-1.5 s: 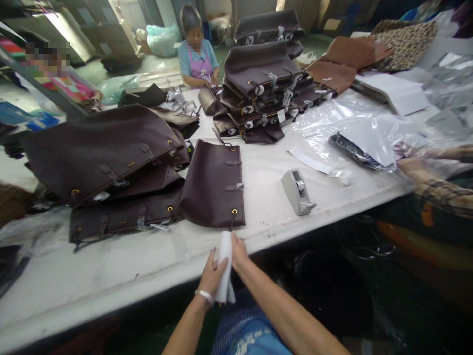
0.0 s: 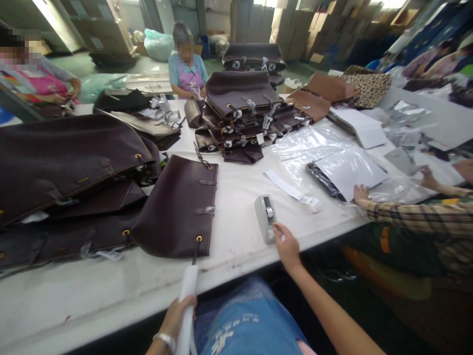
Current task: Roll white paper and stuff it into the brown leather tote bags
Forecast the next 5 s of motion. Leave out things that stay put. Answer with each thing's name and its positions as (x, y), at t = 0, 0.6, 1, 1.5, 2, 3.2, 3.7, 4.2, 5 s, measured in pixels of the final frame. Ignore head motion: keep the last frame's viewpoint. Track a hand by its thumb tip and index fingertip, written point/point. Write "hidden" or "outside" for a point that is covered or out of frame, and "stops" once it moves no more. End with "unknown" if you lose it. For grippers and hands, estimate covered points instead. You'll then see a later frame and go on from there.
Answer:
right hand: (273, 229)/(272, 224) (275, 216)/(270, 222) (282, 232)/(280, 235) (273, 244)/(273, 248) (192, 280)/(194, 288) (198, 280)/(208, 287) unknown

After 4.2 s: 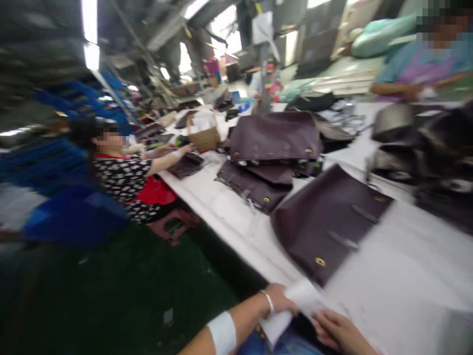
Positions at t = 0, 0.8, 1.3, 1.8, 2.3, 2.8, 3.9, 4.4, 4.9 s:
white wrapping paper sheet: (290, 311) (286, 311) (287, 311) (291, 311) (288, 315) (283, 311) (271, 302) stops
left hand: (298, 309)/(292, 305) (299, 313)/(299, 315) (301, 312)/(302, 317) (305, 311)/(304, 315) (306, 318)/(297, 316) (299, 311)/(293, 311) (265, 319)/(262, 317) unknown
right hand: (301, 297)/(298, 297) (310, 308)/(311, 302) (304, 304)/(302, 293) (288, 339)/(276, 341) (271, 336)/(270, 324) (270, 334)/(267, 326) outside outside outside

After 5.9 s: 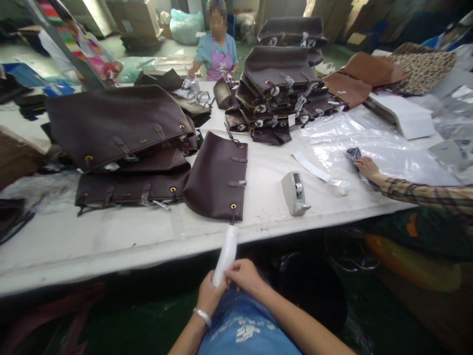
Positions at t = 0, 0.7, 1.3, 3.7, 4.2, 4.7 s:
dark brown leather tote bag: (217, 177) (217, 177) (217, 177) (227, 190) (231, 208) (229, 202)
white wrapping paper sheet: (225, 256) (225, 257) (224, 256) hidden (173, 206) hidden
right hand: (225, 273)/(228, 278) (232, 278)/(232, 280) (228, 273)/(225, 269) (225, 154)/(221, 157) (224, 180)/(223, 184) (220, 180)/(214, 183)

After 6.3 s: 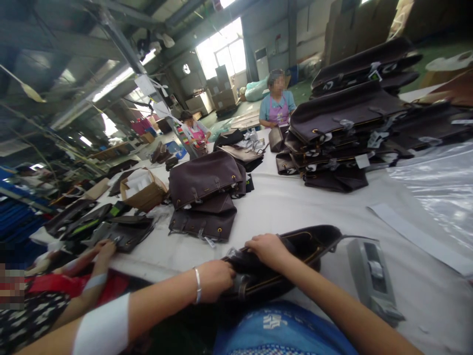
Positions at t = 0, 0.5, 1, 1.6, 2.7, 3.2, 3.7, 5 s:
dark brown leather tote bag: (277, 268) (278, 262) (278, 264) (260, 264) (266, 213) (272, 224) (273, 221) (263, 224)
left hand: (228, 296)/(230, 295) (253, 275)/(249, 278) unknown
right hand: (251, 250)/(249, 250) (248, 245)/(249, 247) (253, 243)/(252, 244) (290, 274)/(269, 228) (293, 207)/(291, 212) (306, 251)/(306, 254) (294, 267)/(296, 284) (291, 237)/(291, 243)

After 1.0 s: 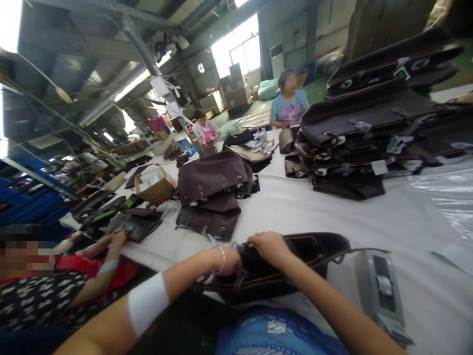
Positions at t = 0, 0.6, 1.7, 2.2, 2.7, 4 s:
dark brown leather tote bag: (277, 268) (257, 266) (269, 216) (276, 227) (277, 224) (266, 226)
right hand: (253, 245)/(252, 245) (287, 279)/(270, 231) (297, 212)/(296, 217) (309, 258)/(309, 261) (295, 273)/(296, 290) (295, 242)/(295, 249)

